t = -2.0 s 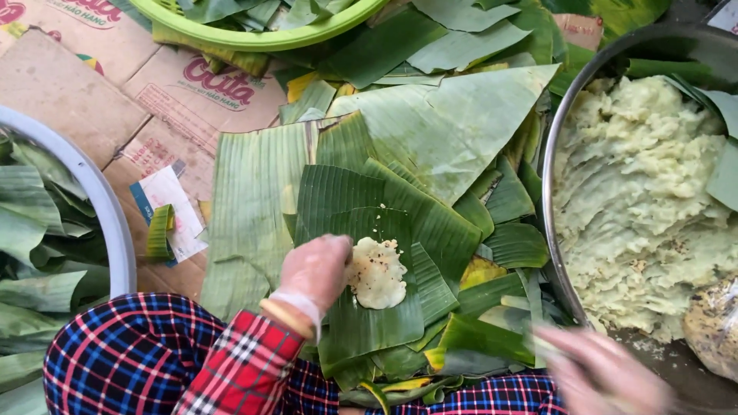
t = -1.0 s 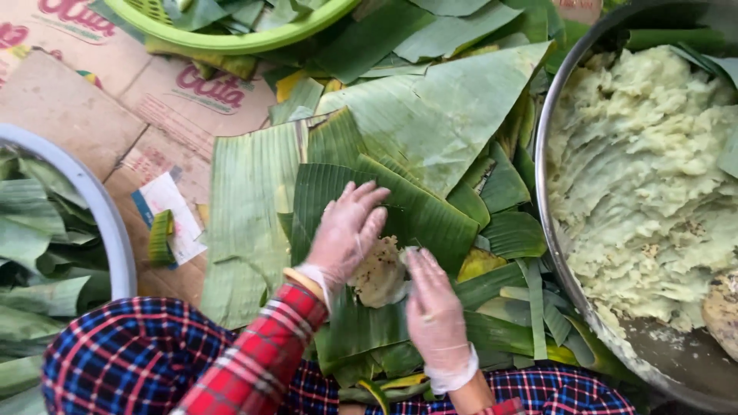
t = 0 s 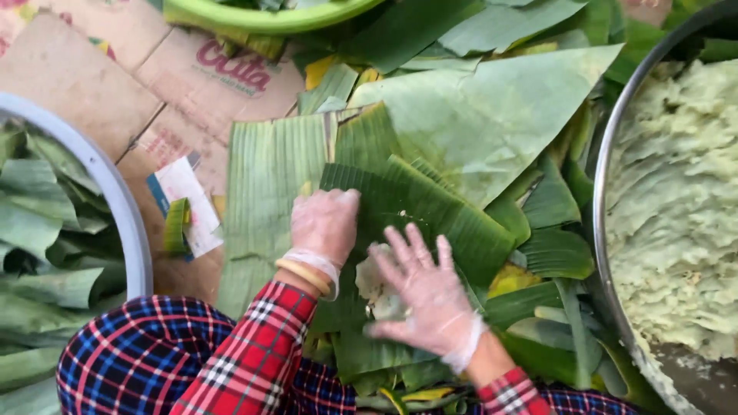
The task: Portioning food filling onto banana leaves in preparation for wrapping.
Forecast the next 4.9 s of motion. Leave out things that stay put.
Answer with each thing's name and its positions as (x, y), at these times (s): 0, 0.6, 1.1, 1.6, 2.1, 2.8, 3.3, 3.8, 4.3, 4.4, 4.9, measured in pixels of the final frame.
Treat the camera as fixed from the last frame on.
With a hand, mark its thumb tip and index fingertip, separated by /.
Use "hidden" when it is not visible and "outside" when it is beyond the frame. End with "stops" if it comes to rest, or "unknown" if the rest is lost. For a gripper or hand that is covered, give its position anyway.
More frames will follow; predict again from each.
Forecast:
pale dough patty with filling: (378, 285) (379, 284) (381, 282) (404, 288) (405, 291) (407, 297) (407, 297) (407, 297) (383, 314) (393, 315) hidden
banana leaf wrapper piece: (371, 323) (373, 322) (388, 322) (388, 322) (388, 322) (375, 306) (390, 308) (380, 317) (383, 316) (386, 301) (391, 288)
left hand: (340, 212)/(345, 213) (331, 262)/(334, 264) (351, 285)/(336, 277) (409, 233)/(390, 184) (426, 255)/(419, 209) (357, 243)/(376, 194) (383, 235)/(393, 230) (358, 267)/(373, 262) (355, 349)/(360, 337) (364, 335)/(364, 332) (367, 280)/(370, 267)
right hand: (370, 333)/(365, 251) (379, 276)/(380, 230) (440, 266)/(419, 235) (447, 272)/(437, 248) (447, 274)/(440, 248) (412, 253)/(411, 214) (450, 261)/(438, 256) (380, 258)/(379, 216) (375, 276)/(382, 233) (395, 292)/(395, 244) (415, 305)/(424, 300)

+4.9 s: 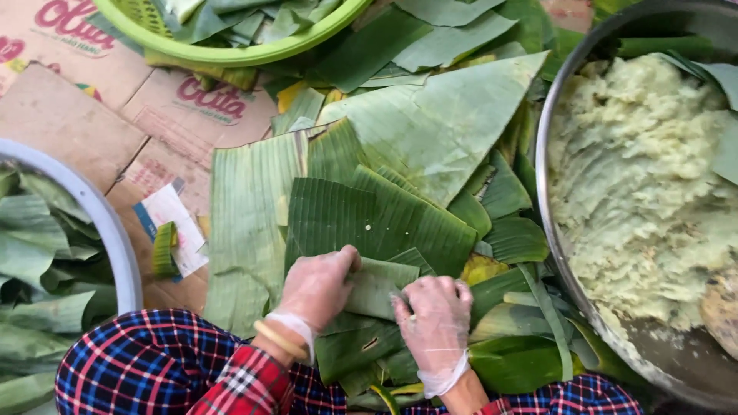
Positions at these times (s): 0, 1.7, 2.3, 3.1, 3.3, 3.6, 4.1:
banana leaf wrapper piece: (375, 288) (379, 272) (300, 67) outside stops
banana leaf wrapper piece: hidden hidden hidden (388, 284) (425, 283) (368, 274) (404, 271)
pale dough patty with filling: hidden hidden hidden hidden hidden (607, 315) (390, 275)
left hand: (349, 281)/(351, 268) (365, 285)/(363, 262) (284, 53)/(282, 21) (351, 268)/(346, 258) (387, 230)/(387, 225) (346, 228)/(348, 188) (341, 285)/(339, 255)
right hand: (396, 301)/(404, 296) (442, 261)/(434, 239) (582, 263)/(570, 260) (564, 197)/(569, 187) (572, 256)/(565, 238) (609, 330)/(614, 307) (405, 282)/(404, 260)

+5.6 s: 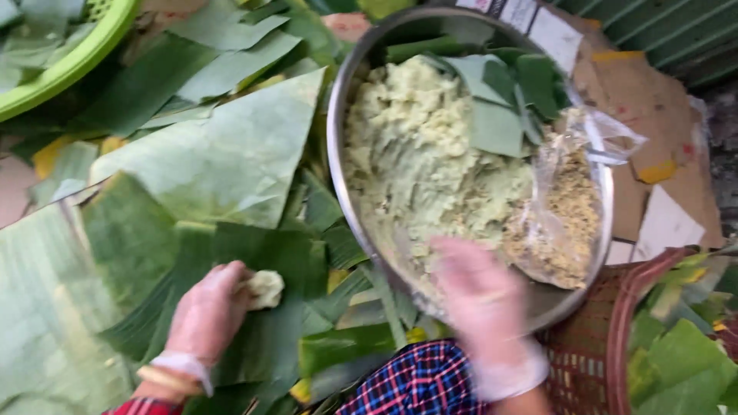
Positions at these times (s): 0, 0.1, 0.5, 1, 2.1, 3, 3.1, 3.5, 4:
pale dough patty with filling: (263, 289) (255, 291) (241, 295) (246, 304) (224, 296) (228, 302) stops
left hand: (244, 297)/(246, 280) (236, 302)/(238, 284) (218, 305)/(216, 279) (239, 307)/(231, 282) (214, 304)/(215, 291) (216, 323)/(220, 304) (214, 321)/(219, 304) (223, 315)/(219, 305) (231, 318)/(220, 304)
right hand: (435, 272)/(432, 239) (559, 228)/(556, 208) (566, 245)/(559, 222) unknown

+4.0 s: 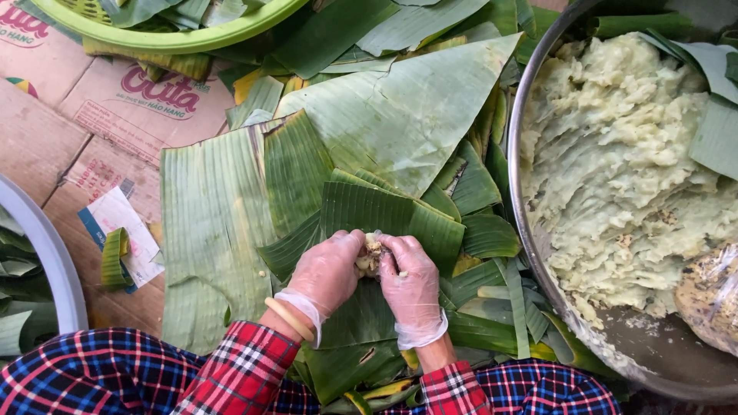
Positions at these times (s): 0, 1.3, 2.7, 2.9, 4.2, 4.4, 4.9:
left hand: (361, 269)/(356, 253) (357, 269)/(353, 253) (347, 261)/(348, 239) (346, 262)/(343, 251) (345, 266)/(344, 262) (349, 261)/(349, 260) (330, 258)/(330, 248)
right hand: (387, 257)/(373, 242) (382, 258)/(369, 242) (383, 270)/(381, 234) (383, 267)/(382, 255) (374, 271)/(372, 263) (377, 269)/(373, 259) (339, 248)/(337, 208)

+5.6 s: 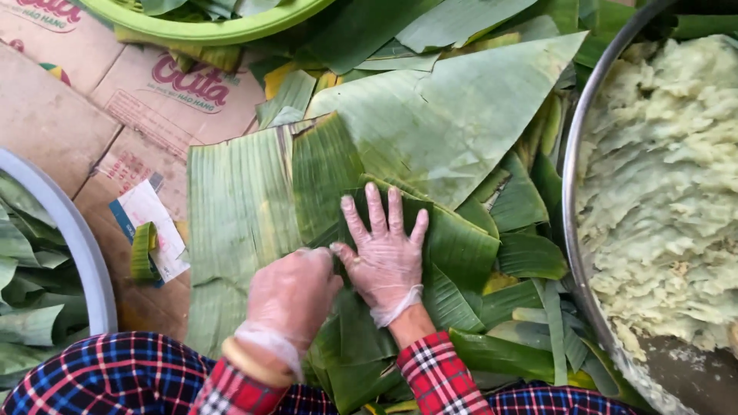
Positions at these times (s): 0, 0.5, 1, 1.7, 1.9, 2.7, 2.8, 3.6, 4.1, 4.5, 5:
banana leaf wrapper piece: (363, 297) (363, 297) (363, 297) (385, 263) (383, 260) (360, 282) (360, 282) (360, 282) (360, 282) (360, 282) (363, 290)
pale dough patty with filling: hidden hidden hidden (366, 281) (365, 279) (326, 258) (328, 258) hidden hidden hidden (345, 320)
left hand: (334, 280)/(320, 283) (314, 301)/(297, 300) (314, 289)/(299, 288) (345, 269)/(344, 256) (343, 270)/(348, 239) (312, 258)/(316, 245) (300, 262)/(301, 254) (306, 275)/(316, 278) (312, 285)/(321, 287) (309, 287)/(323, 287) (335, 251)/(330, 202)
right hand: (334, 249)/(346, 200) (336, 256)/(353, 210) (343, 238)/(366, 196) (403, 290)/(403, 291) (401, 287)/(402, 287) (324, 246)/(331, 194) (326, 242)/(337, 196) (331, 265)/(335, 225) (338, 280)/(337, 236) (340, 289)/(336, 241) (396, 284)/(405, 241)

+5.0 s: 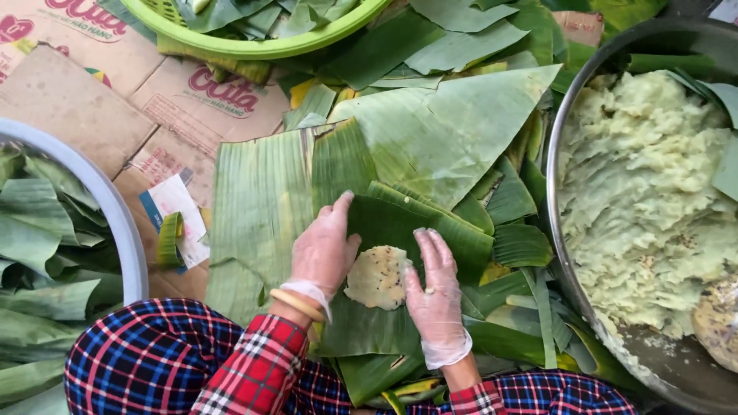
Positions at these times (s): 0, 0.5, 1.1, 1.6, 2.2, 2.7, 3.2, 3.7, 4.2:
banana leaf wrapper piece: (371, 282) (376, 293) (377, 302) (379, 305) (377, 304) (378, 306) (377, 306) (370, 310) (378, 299)
left hand: (351, 242)/(349, 196) (355, 239)/(360, 234) (348, 255)/(351, 258) (347, 257)/(355, 260) (348, 259)/(356, 259) (346, 259)/(356, 260) (347, 260)/(356, 259) (345, 265)/(355, 260) (338, 264)/(344, 264)
right hand: (407, 274)/(417, 233) (415, 268)/(428, 229) (418, 268)/(416, 257) (418, 268)/(411, 254) (416, 270)/(409, 251) (415, 269)/(409, 251) (437, 255)/(432, 242) (365, 249)/(368, 209) (385, 251)/(384, 218)

